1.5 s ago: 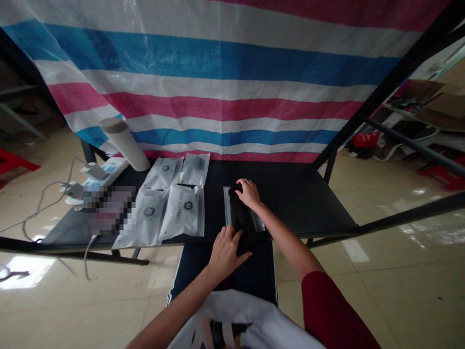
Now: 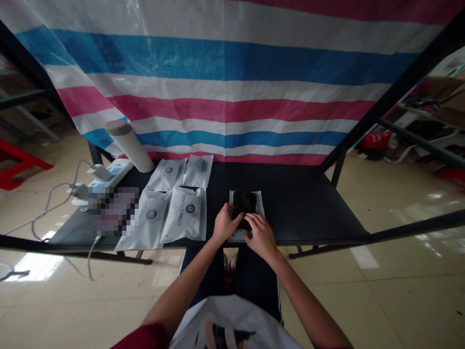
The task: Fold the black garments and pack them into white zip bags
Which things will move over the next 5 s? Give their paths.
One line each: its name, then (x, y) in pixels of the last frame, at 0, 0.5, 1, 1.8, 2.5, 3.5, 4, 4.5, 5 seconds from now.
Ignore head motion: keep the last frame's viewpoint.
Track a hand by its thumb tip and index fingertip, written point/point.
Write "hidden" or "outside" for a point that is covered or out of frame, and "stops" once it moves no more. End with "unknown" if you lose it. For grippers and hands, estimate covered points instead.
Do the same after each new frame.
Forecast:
black garment: (244, 208) (244, 211) (245, 219) (261, 220) hidden (258, 214) (259, 214) hidden hidden
left hand: (242, 213)/(235, 210) (240, 209)/(241, 214) (242, 213)/(243, 215) (253, 222)/(249, 216) (256, 225)/(251, 224) (251, 218)/(252, 223) (253, 225)/(254, 229) (259, 225)/(259, 228) (258, 231)/(256, 213)
right hand: (249, 231)/(242, 218) (249, 226)/(245, 220) (246, 230)/(249, 215) (258, 221)/(259, 211) unknown

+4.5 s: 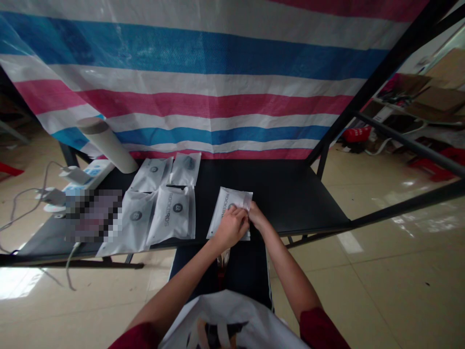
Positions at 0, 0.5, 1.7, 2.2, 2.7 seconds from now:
white zip bag: (231, 210) (234, 208) (224, 214) (219, 208) (221, 200)
left hand: (247, 220)/(248, 223) (247, 226)/(245, 209) (241, 239)/(244, 242) (240, 239)/(237, 219) (240, 231)/(238, 211)
right hand: (237, 205)/(236, 206) (253, 209)/(252, 211) (238, 189)/(242, 192) (236, 190)/(236, 193) (236, 190)/(236, 192)

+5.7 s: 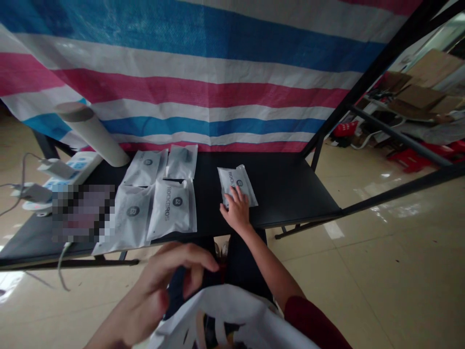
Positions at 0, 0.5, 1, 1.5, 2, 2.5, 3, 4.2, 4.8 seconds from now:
white zip bag: (237, 186) (296, 165) stops
black garment: hidden hidden hidden hidden hidden hidden (249, 197) (225, 200) (228, 192)
white zip bag: (172, 207) (175, 205) (220, 213) (215, 215) (218, 208) (221, 207) (222, 208) (225, 213) (225, 213)
right hand: (222, 204)/(224, 195) (284, 174)/(287, 170) (242, 184)/(239, 186) (228, 193)/(227, 198) (236, 225)/(234, 230) (226, 205)/(226, 205) (253, 192)/(251, 191) (243, 202)/(245, 195) (248, 193)/(248, 192)

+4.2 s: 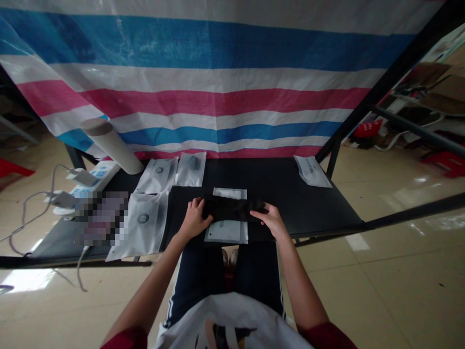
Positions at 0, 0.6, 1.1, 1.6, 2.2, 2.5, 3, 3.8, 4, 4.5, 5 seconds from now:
black garment: (232, 208) (235, 201) (226, 215) (222, 211) (219, 212) (217, 212) (217, 212) (218, 213) (217, 214) (218, 214) (235, 209)
left hand: (210, 215)/(209, 200) (218, 202)/(219, 196) (176, 187)/(180, 183) (217, 226)/(213, 214) (213, 218)/(208, 201) (212, 218)/(207, 201) (211, 217)/(206, 202) (204, 218)/(201, 203) (198, 234)/(188, 216) (193, 239)/(181, 224) (250, 236)/(252, 217)
right hand: (250, 212)/(253, 204) (256, 203)/(256, 201) (273, 218)/(266, 229) (239, 214)/(247, 198) (234, 213)/(242, 196) (235, 212)/(241, 196) (235, 211)/(241, 197) (235, 211)/(243, 193) (253, 206)/(262, 190) (262, 208)/(266, 196) (262, 208)/(265, 197)

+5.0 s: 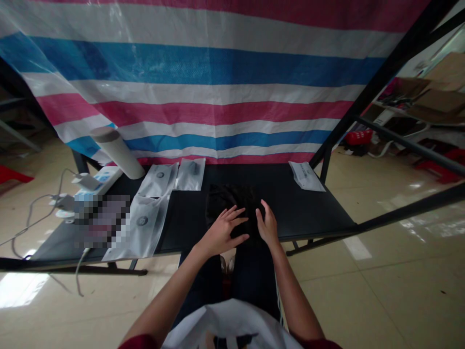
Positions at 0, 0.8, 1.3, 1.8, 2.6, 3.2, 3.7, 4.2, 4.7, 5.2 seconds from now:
black garment: (232, 210) (227, 224) (226, 215) (226, 207) (224, 209) (226, 218) (232, 218) stops
left hand: (246, 235)/(249, 217) (205, 256)/(215, 237) (200, 237)/(205, 234) (202, 215)/(200, 215) (205, 212)/(201, 212) (196, 219)/(199, 223) (216, 230)/(220, 220) (210, 222)/(206, 209) (212, 220)/(205, 216) (235, 255)/(230, 238)
right hand: (258, 210)/(261, 200) (262, 257)/(251, 241) (257, 236)/(251, 231) (250, 210)/(251, 211) unknown

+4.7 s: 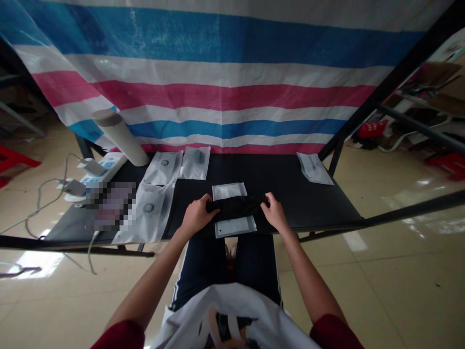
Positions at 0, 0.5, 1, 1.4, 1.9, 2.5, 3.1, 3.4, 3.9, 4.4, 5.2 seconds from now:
black garment: (236, 207) (235, 210) (235, 213) (236, 212) (234, 202) (231, 198) (237, 210) (237, 211) (261, 203) (256, 210) hidden
white zip bag: (233, 217) (233, 217) (233, 217) (233, 217) (233, 217) (233, 217) (233, 217) (233, 217) (231, 209) (226, 208) (235, 208)
left hand: (218, 210)/(211, 205) (240, 243)/(235, 228) (234, 250)/(238, 221) (230, 239)/(238, 226) (231, 209)/(226, 204) (219, 201)/(216, 206) (229, 207)/(232, 206) (235, 208)/(235, 210) (237, 209)/(238, 212) (239, 217)/(239, 219) (248, 217)/(247, 223)
right hand: (262, 202)/(262, 197) (233, 182)/(232, 176) (241, 208)/(238, 202) (243, 240)/(237, 223) (239, 213)/(244, 202) (237, 213)/(232, 205) (236, 220)/(233, 211) (240, 219)/(243, 197) (266, 203)/(263, 204) (262, 205)/(250, 207) (244, 204)/(243, 211)

